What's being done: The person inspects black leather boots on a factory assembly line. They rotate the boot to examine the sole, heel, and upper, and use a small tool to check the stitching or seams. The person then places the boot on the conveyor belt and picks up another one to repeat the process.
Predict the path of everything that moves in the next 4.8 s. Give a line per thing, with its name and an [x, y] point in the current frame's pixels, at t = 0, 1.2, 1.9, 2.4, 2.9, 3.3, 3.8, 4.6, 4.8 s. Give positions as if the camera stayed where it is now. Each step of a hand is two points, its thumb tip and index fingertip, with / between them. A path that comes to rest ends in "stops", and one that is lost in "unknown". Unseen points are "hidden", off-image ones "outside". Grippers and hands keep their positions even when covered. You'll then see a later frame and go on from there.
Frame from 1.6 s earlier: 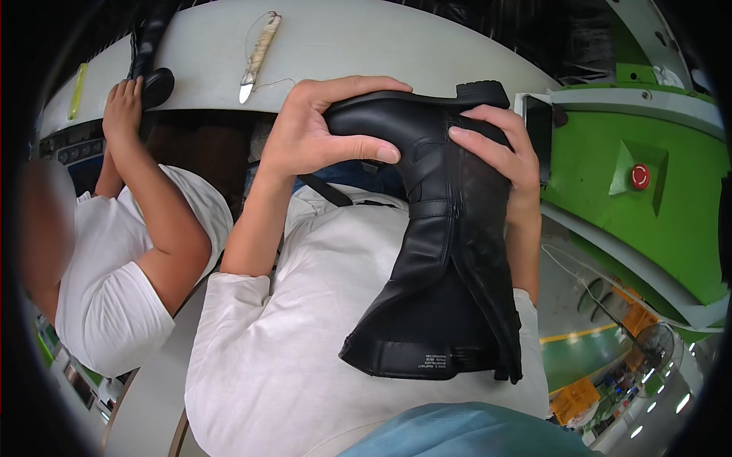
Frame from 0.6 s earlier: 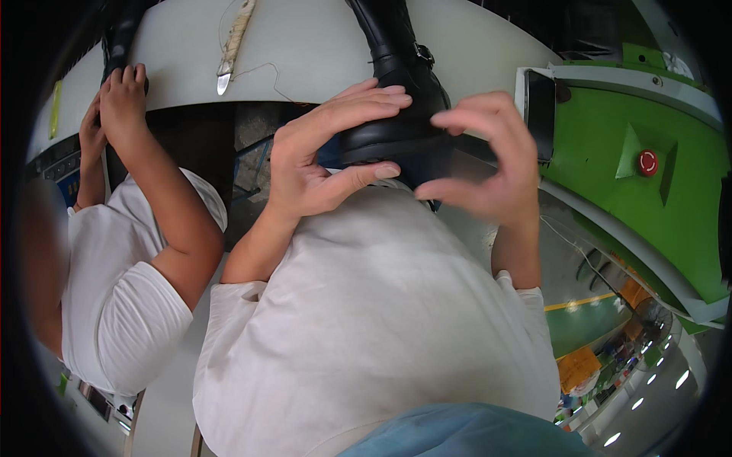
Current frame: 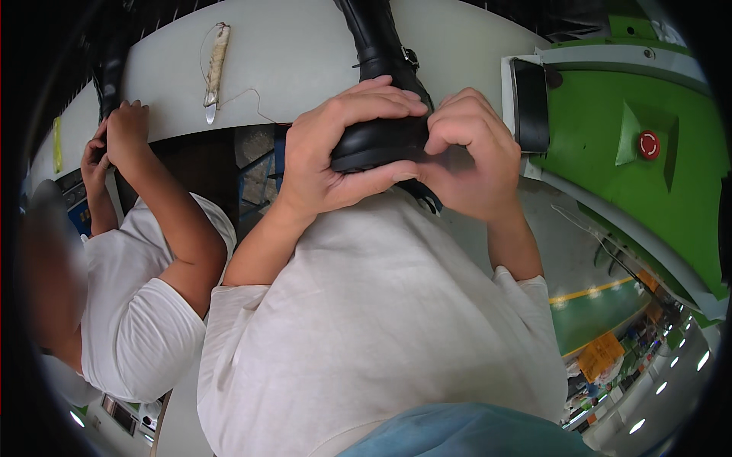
black leather boot with buckles: [387, 63] [379, 60] [392, 48] [392, 54] [387, 46] [396, 39] [426, 27] [407, 21] [408, 19]
left hand: [418, 168]/[403, 105] [363, 144]/[343, 113] [392, 137]/[378, 94] [392, 130]/[376, 94] [383, 118]/[372, 97] [353, 105]/[346, 86] [390, 54]/outside [402, 44]/outside [397, 44]/outside
right hand: [398, 164]/[435, 140] [379, 137]/[394, 101] [400, 123]/[404, 109] [405, 122]/[409, 106] [401, 121]/[406, 79] [402, 45]/[396, 29] [437, 68]/outside [504, 11]/outside [499, 14]/outside

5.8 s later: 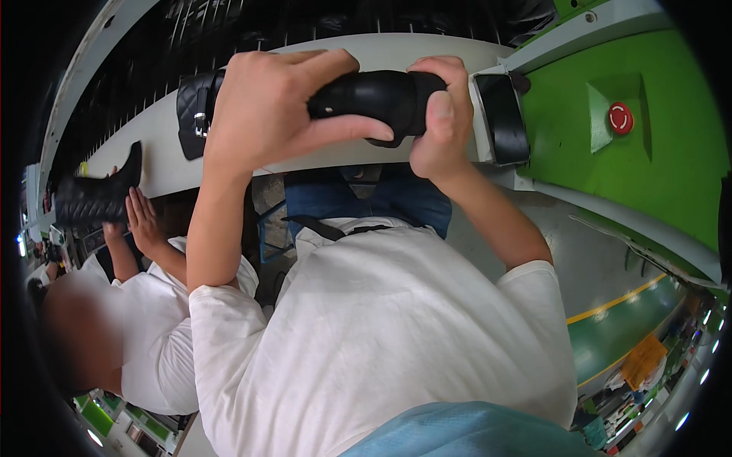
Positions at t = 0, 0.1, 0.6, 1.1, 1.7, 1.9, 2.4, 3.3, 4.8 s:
black leather boot with buckles: [349, 97] [337, 111] [353, 101] [353, 108] [354, 103] [352, 95] [365, 99] [371, 95] [370, 90]
left hand: [379, 112]/[347, 70] [346, 78]/[321, 64] [323, 122]/[331, 102] [358, 160]/[341, 119] [356, 155]/[344, 121] [357, 159]/[335, 116] [330, 160]/[315, 132] [363, 160]/[351, 119] [365, 159]/[349, 119]
right hand: [428, 95]/[413, 67] [392, 134]/[391, 78] [384, 142]/[395, 94] [383, 150]/[392, 139] [397, 143]/[389, 87] [414, 142]/[398, 71] [397, 154]/[384, 111] [377, 157]/[369, 145] [381, 156]/[375, 143]

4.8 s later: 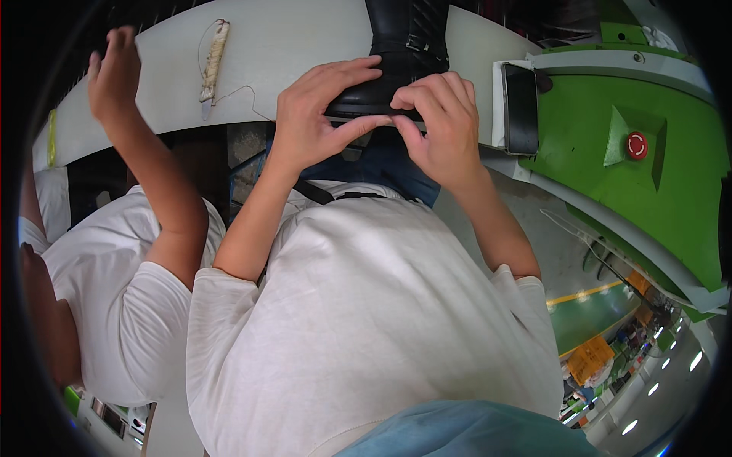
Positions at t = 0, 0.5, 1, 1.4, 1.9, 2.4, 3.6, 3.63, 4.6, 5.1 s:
black leather boot with buckles: [406, 48] [403, 51] [402, 50] [398, 43] [407, 55] [411, 45] [414, 68] [413, 70] [460, 67] [484, 86]
left hand: [383, 119]/[376, 73] [377, 117]/[373, 69] [382, 115]/[380, 79] [379, 116]/[376, 86] [396, 109]/[390, 77] [397, 116]/[390, 77] [383, 131]/[373, 89] [376, 132]/[366, 88] [388, 153]/[339, 60] [356, 44]/[338, 48]
right hand: [398, 119]/[400, 105] [395, 113]/[400, 95] [401, 113]/[406, 100] [396, 116]/[405, 82] [413, 125]/[422, 93] [414, 131]/[420, 108] [429, 62]/[432, 42] [430, 63]/[434, 43] [506, 90]/[475, 53] [423, 119]/[450, 82]

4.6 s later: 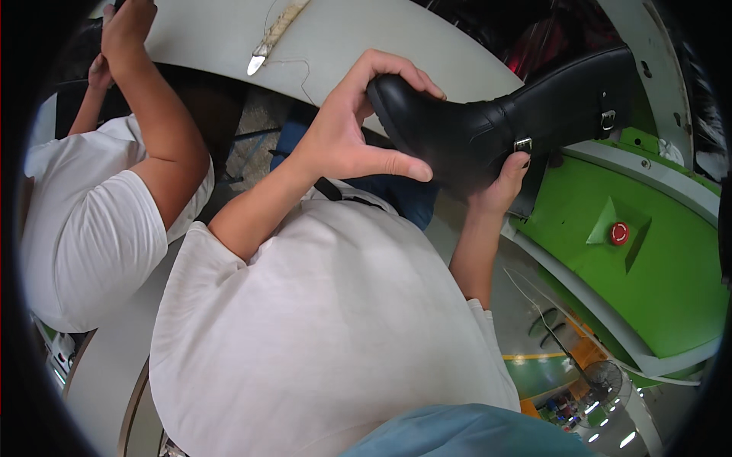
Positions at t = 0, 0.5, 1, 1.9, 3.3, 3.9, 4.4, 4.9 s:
black leather boot with buckles: [503, 126] [516, 149] [517, 137] hidden hidden hidden hidden hidden
black leather boot with buckles: hidden hidden outside outside outside [480, 132] [503, 172] [496, 164]
left hand: [423, 176]/[420, 80] [440, 74]/[423, 69] [460, 150]/[460, 41] unknown
right hand: [528, 157]/[511, 115] [452, 157]/[485, 134] [459, 131]/[482, 121] [415, 100]/[429, 73] outside [527, 109]/[495, 107] [528, 134]/[510, 145] [527, 142]/[506, 155]

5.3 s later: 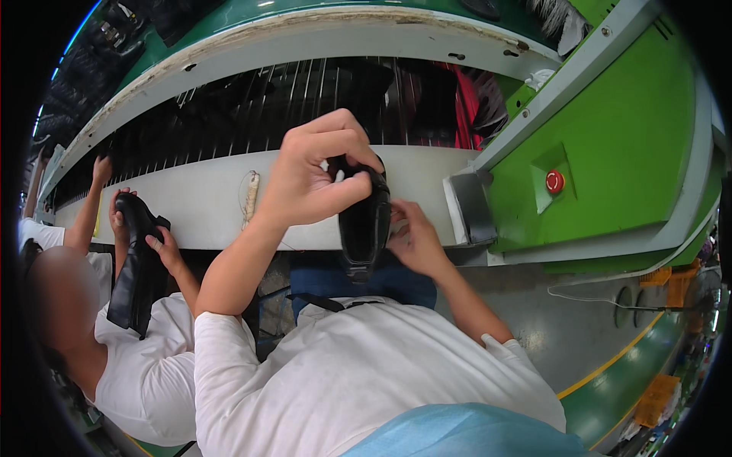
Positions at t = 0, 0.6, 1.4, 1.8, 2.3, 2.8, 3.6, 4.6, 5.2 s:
black leather boot with buckles: [366, 223] [405, 185] [457, 197] [439, 260] [400, 262] [391, 260] stops
black rubber sole: hidden hidden [250, 71] [336, 185] [339, 209] [318, 186] hidden [318, 150] [319, 150]
left hand: [359, 177]/[370, 167] outside [249, 32]/[199, 13] [333, 145]/[332, 137] [323, 144]/[342, 138] [288, 143]/[337, 132] [349, 165]/[340, 135] stops
right hand: [381, 232]/[391, 215] [398, 224]/[404, 204] [407, 202]/[402, 200] [383, 247]/[421, 202] [360, 248]/[398, 204] [350, 243]/[384, 200] [350, 245]/[383, 202] stops

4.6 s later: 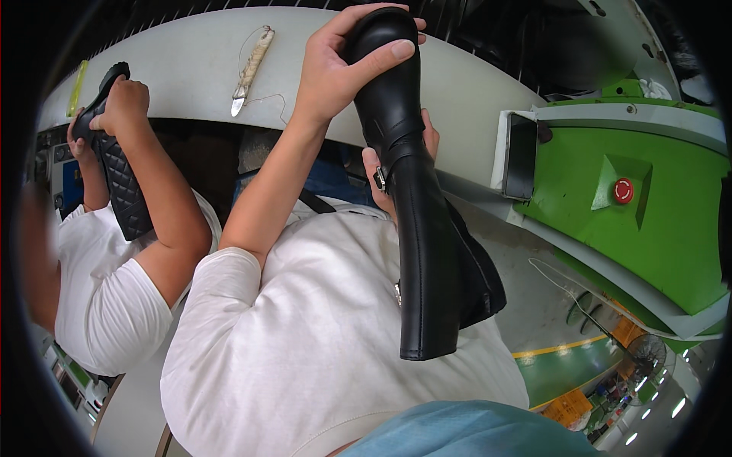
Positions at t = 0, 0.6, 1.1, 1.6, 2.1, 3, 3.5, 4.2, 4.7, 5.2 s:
black leather boot with buckles: [414, 189] [417, 192] [417, 192] [414, 192] [417, 195] [421, 198] [416, 211] [422, 214] [461, 245] [453, 239]
black rubber sole: [372, 14] [373, 14] [372, 16] [368, 17] [369, 18] [370, 17] [364, 21] [346, 35] [387, 103] [356, 57]
left hand: [409, 45]/[404, 8] [409, 48]/[404, 10] [409, 47]/[404, 12] [405, 50]/[403, 17] [404, 48]/[402, 21] [406, 44]/[403, 19] [409, 76]/[412, 8] [360, 47]/[400, 21] [416, 112]/[436, 92] outside
right hand: [371, 150]/[424, 110] [370, 150]/[426, 109] [369, 151]/[426, 110] [370, 154]/[422, 113] [368, 153]/[425, 111] [360, 150]/[426, 108] [364, 161]/[434, 125] [384, 247]/[419, 130] [485, 197]/[388, 171] [470, 183]/[403, 173]

